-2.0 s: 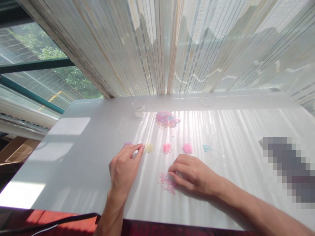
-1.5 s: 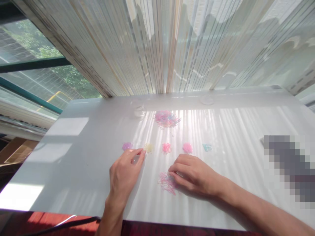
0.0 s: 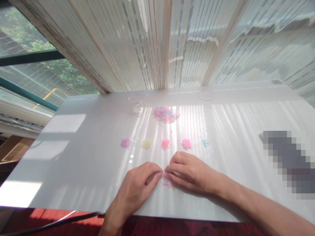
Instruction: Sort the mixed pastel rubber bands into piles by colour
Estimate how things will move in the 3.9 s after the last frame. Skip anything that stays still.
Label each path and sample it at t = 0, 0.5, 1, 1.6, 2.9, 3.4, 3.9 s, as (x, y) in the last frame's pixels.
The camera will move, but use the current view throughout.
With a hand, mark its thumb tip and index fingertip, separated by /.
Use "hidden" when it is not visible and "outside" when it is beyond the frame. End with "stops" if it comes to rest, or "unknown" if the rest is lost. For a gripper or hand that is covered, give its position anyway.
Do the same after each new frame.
coral pink rubber band: hidden hidden (165, 170) (164, 165) (167, 164) (168, 157) (164, 146)
left hand: (158, 173)/(162, 176) (156, 172)/(160, 174) (159, 174)/(163, 172) (159, 169)/(163, 168) (160, 167)/(162, 168) (161, 159)/(164, 160) (160, 147)/(162, 148)
right hand: (168, 175)/(166, 174) (171, 171)/(168, 173) (173, 166)/(170, 168) (172, 169)/(167, 163) (175, 164)/(172, 166) (177, 156)/(174, 158) (180, 153)/(177, 156)

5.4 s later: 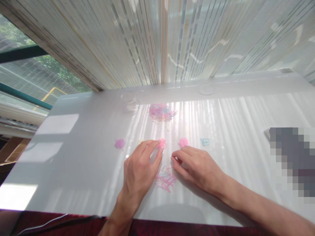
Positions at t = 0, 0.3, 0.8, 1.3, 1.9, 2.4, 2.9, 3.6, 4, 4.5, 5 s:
left hand: (158, 148)/(161, 142) (164, 148)/(165, 138) (160, 146)/(163, 139) (157, 173)/(160, 169) (157, 167)/(160, 172) (156, 168)/(159, 174) (157, 174)/(161, 176) (157, 173)/(160, 177) (155, 173)/(160, 167) (156, 172)/(160, 174) (157, 173)/(159, 175)
right hand: (175, 157)/(177, 164) (177, 158)/(180, 167) (177, 159)/(181, 168) (176, 167)/(178, 170) (176, 164)/(179, 171) (175, 169)/(175, 173) (172, 170)/(174, 172) (171, 171)/(174, 173) (172, 171)/(174, 173) (171, 171)/(173, 173) (168, 175)/(167, 172)

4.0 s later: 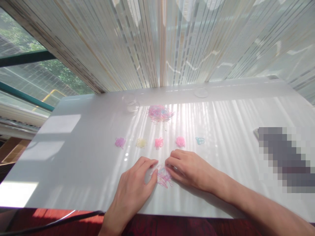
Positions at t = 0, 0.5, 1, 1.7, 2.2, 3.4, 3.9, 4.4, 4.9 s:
purple rubber band: hidden hidden (159, 167) (160, 167) (159, 166) (120, 143) hidden hidden hidden
left hand: (152, 170)/(157, 164) (154, 169)/(157, 171) (154, 170)/(157, 171) (155, 170)/(156, 170) (154, 169)/(154, 169) (117, 148)/(115, 147) (141, 165)/(144, 165) (154, 162)/(158, 163) (154, 164)/(159, 166)
right hand: (169, 167)/(171, 170) (168, 168)/(170, 170) (165, 171)/(164, 169) (166, 170)/(164, 170) (167, 166)/(164, 168) (167, 165)/(165, 165) (168, 162)/(165, 163) (168, 166)/(168, 169) (166, 168)/(165, 166)

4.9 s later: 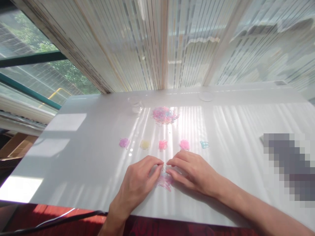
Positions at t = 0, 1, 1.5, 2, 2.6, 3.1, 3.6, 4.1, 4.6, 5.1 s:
yellow rubber band: (164, 164) (149, 154) (140, 145) (142, 141) hidden hidden hidden hidden hidden hidden
left hand: (158, 167)/(163, 168) (144, 156)/(147, 157) (134, 149)/(137, 148) (134, 146)/(139, 140) (134, 147)/(138, 141) (153, 177)/(157, 176) (154, 175)/(157, 179) (159, 177)/(163, 181) (157, 172)/(161, 172) (158, 171)/(161, 170)
right hand: (170, 171)/(169, 168) (173, 164)/(170, 166) (173, 166)/(170, 168) (173, 167)/(171, 170) (172, 167)/(171, 170) (172, 170)/(172, 173) (171, 172)/(172, 175) (168, 179)/(166, 177) (171, 170)/(170, 172) (172, 168)/(172, 171)

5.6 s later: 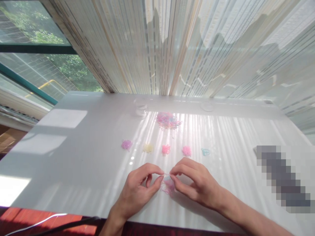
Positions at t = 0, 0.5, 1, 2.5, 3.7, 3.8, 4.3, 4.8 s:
light blue rubber band: (167, 174) (197, 159) (195, 156) (197, 152) hidden hidden hidden hidden
left hand: (159, 176)/(162, 176) (158, 178)/(163, 176) (158, 177)/(163, 177) (158, 177)/(162, 179) (155, 185)/(162, 182) (156, 184)/(162, 183) (158, 185)/(162, 185) (163, 182)/(166, 183)
right hand: (173, 176)/(172, 179) (200, 158)/(199, 161) (197, 160)/(194, 157) (200, 155)/(194, 151) (199, 156)/(194, 154) (199, 156)/(194, 154) (192, 169)/(187, 165) (178, 185)/(173, 183)

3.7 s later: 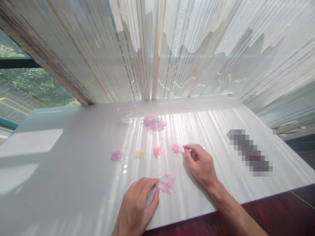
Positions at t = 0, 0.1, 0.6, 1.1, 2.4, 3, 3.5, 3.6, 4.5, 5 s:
pink rubber band: hidden hidden hidden (168, 178) (181, 147) (181, 147) (180, 147) (180, 147) hidden hidden
pinkish purple rubber band: hidden hidden hidden (164, 181) (149, 178) (150, 178) (150, 178) (150, 178) (167, 175) (167, 176)
left hand: (153, 188)/(159, 183) (153, 187)/(159, 184) (155, 187)/(159, 186) (160, 182)/(162, 183) (144, 178)/(146, 176) (143, 179)/(146, 176) (145, 180)/(148, 174) (145, 180)/(148, 174) (163, 179)/(166, 177) (163, 178)/(164, 175)
right hand: (187, 149)/(183, 149) (187, 150)/(183, 150) (183, 163)/(178, 161) (173, 181)/(168, 181) (188, 152)/(183, 147) (186, 151)/(182, 148) (187, 152)/(181, 148) (186, 151)/(182, 148) (173, 178)/(168, 176) (172, 177)/(169, 178)

